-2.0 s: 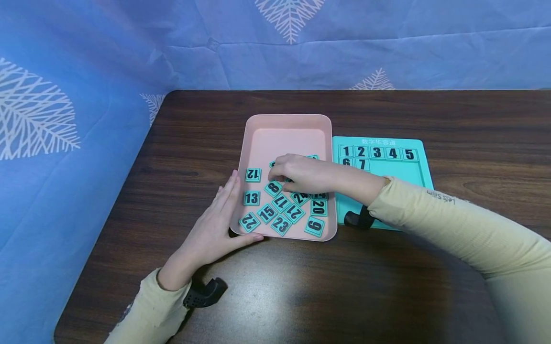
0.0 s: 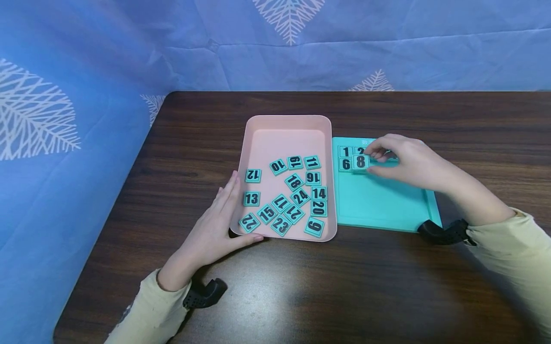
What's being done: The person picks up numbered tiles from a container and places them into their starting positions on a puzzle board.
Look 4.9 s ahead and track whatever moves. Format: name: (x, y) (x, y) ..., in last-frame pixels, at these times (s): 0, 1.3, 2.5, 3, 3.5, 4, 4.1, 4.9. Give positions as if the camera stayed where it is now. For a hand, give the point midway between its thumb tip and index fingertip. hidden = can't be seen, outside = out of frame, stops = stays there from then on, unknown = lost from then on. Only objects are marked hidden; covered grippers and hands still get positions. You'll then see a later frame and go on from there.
teal number 8 tile: (361, 162) (379, 165) stops
right hand: (374, 164) (393, 166) (390, 167) (391, 167) (391, 168) (367, 175) (355, 182) (316, 230)

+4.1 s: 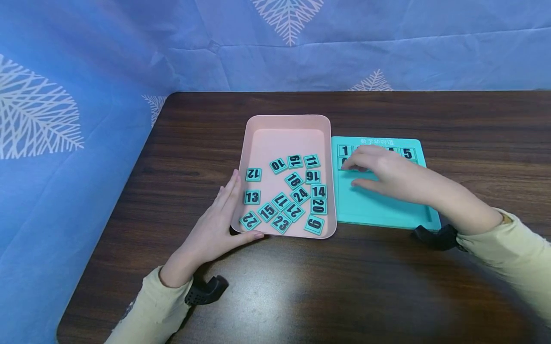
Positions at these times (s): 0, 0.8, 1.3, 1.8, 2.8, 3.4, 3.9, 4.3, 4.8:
teal number 9 tile: (314, 225) (314, 225) (315, 224) (315, 219) (349, 176) (379, 164) (394, 161) stops
right hand: (354, 180) (316, 227) (321, 226) (315, 219) (351, 173) (390, 157) (402, 155) (403, 157) (402, 159)

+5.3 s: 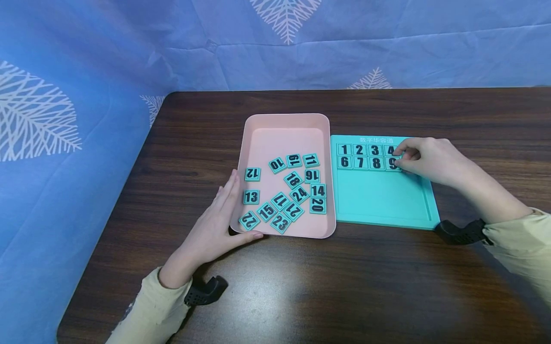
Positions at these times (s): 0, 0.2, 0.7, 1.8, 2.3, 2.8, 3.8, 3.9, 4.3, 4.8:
right hand: (401, 159) (401, 159) (402, 159) (402, 157) (368, 151) (312, 154) (281, 168) (282, 168) (282, 168) (286, 170)

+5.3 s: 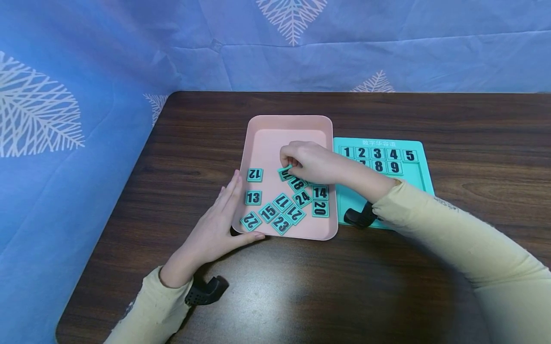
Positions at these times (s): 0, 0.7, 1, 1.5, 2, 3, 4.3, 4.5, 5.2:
teal number 10 tile: (287, 173) (316, 170) (335, 167) (369, 163) (400, 162) (415, 166) stops
right hand: (295, 168) (321, 167) (342, 166) (379, 164) (412, 161) (424, 167) (421, 170) (421, 170) (409, 161)

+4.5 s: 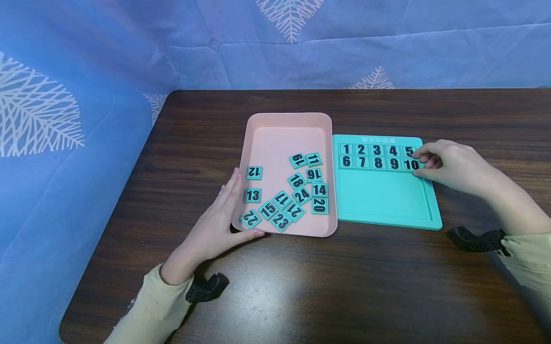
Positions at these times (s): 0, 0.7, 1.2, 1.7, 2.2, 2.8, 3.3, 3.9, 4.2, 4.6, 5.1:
teal number 11 tile: (313, 159) (313, 159) (313, 159) (313, 159) (313, 159) (314, 160) (313, 158) (332, 151) (346, 150) (352, 159) (353, 167)
right hand: (421, 167) (408, 158) (348, 152) (319, 156) (315, 159) (316, 163) (324, 157) (338, 146) (349, 146) (356, 155) (359, 165)

